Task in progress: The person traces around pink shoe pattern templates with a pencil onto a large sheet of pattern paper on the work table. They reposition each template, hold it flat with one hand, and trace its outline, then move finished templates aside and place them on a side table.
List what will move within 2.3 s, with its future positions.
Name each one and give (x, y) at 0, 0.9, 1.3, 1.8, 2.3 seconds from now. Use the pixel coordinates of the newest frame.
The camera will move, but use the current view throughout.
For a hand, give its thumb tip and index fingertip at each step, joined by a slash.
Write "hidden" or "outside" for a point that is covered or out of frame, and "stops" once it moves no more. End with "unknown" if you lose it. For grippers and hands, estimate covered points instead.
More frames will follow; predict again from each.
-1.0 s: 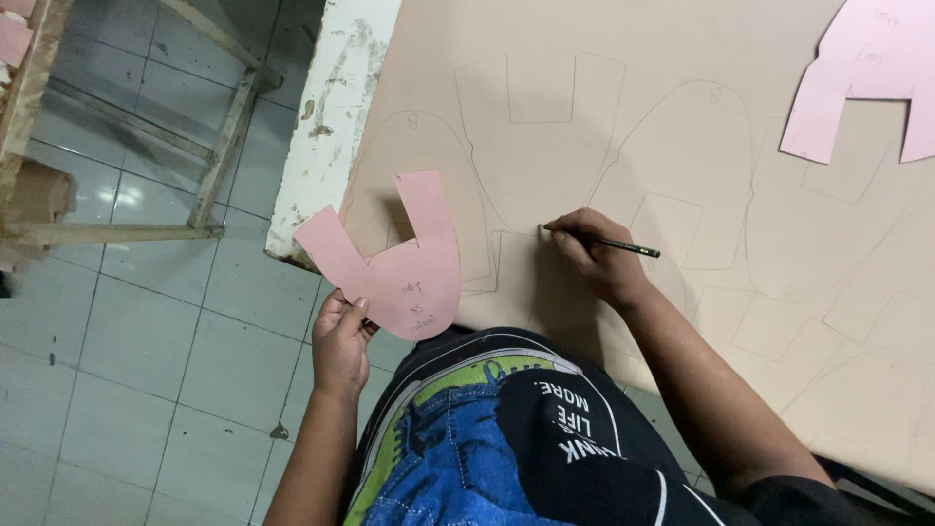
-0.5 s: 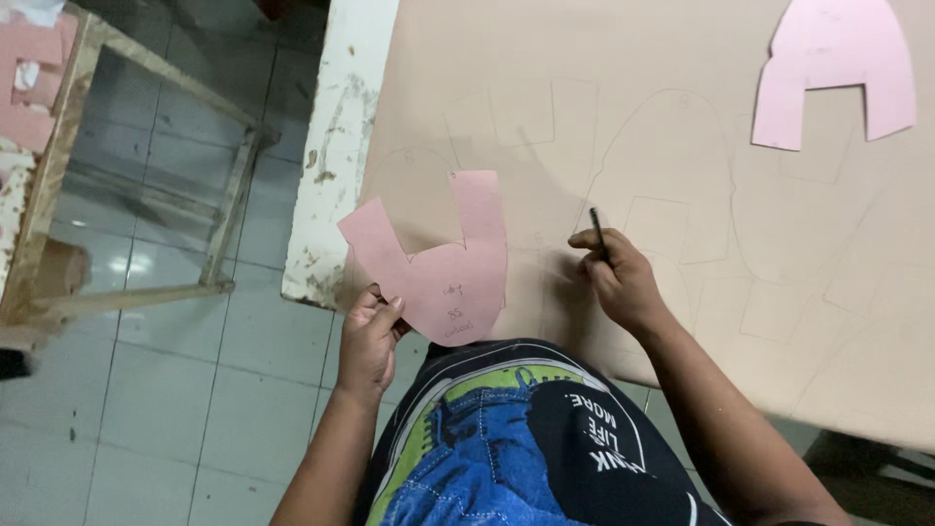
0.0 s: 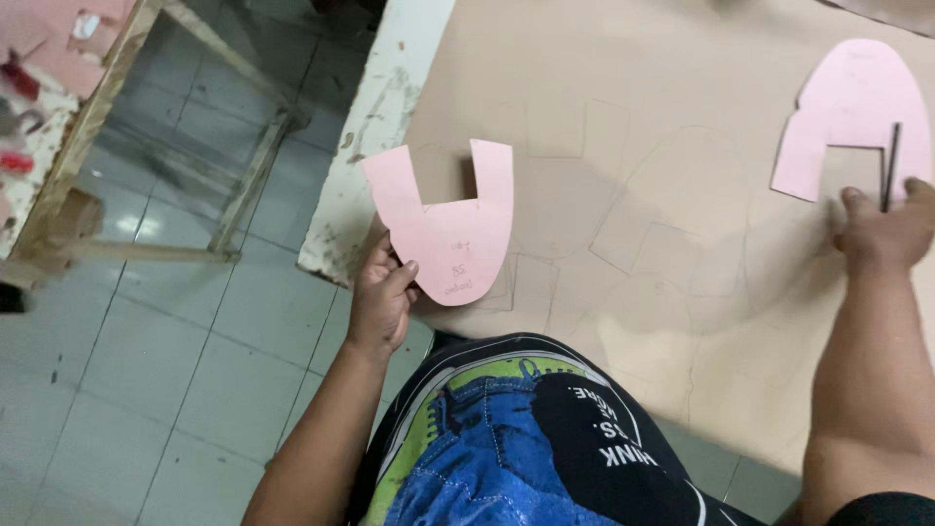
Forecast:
pink U-shaped shoe template: (456, 245) (515, 322) (306, 261) outside outside
pink U-shaped shoe template: (855, 110) (523, 288) (247, 209) outside outside
dark pencil: (891, 172) (623, 258) (481, 191) (503, 197) (488, 209)
left hand: (417, 255)/(412, 221) (430, 332)/(438, 297) (218, 263)/(229, 245) outside (23, 84)/(45, 79)
right hand: (850, 188)/(908, 174) (614, 305)/(615, 302) (480, 214)/(499, 208) (512, 218)/(520, 230) (486, 213)/(502, 226)

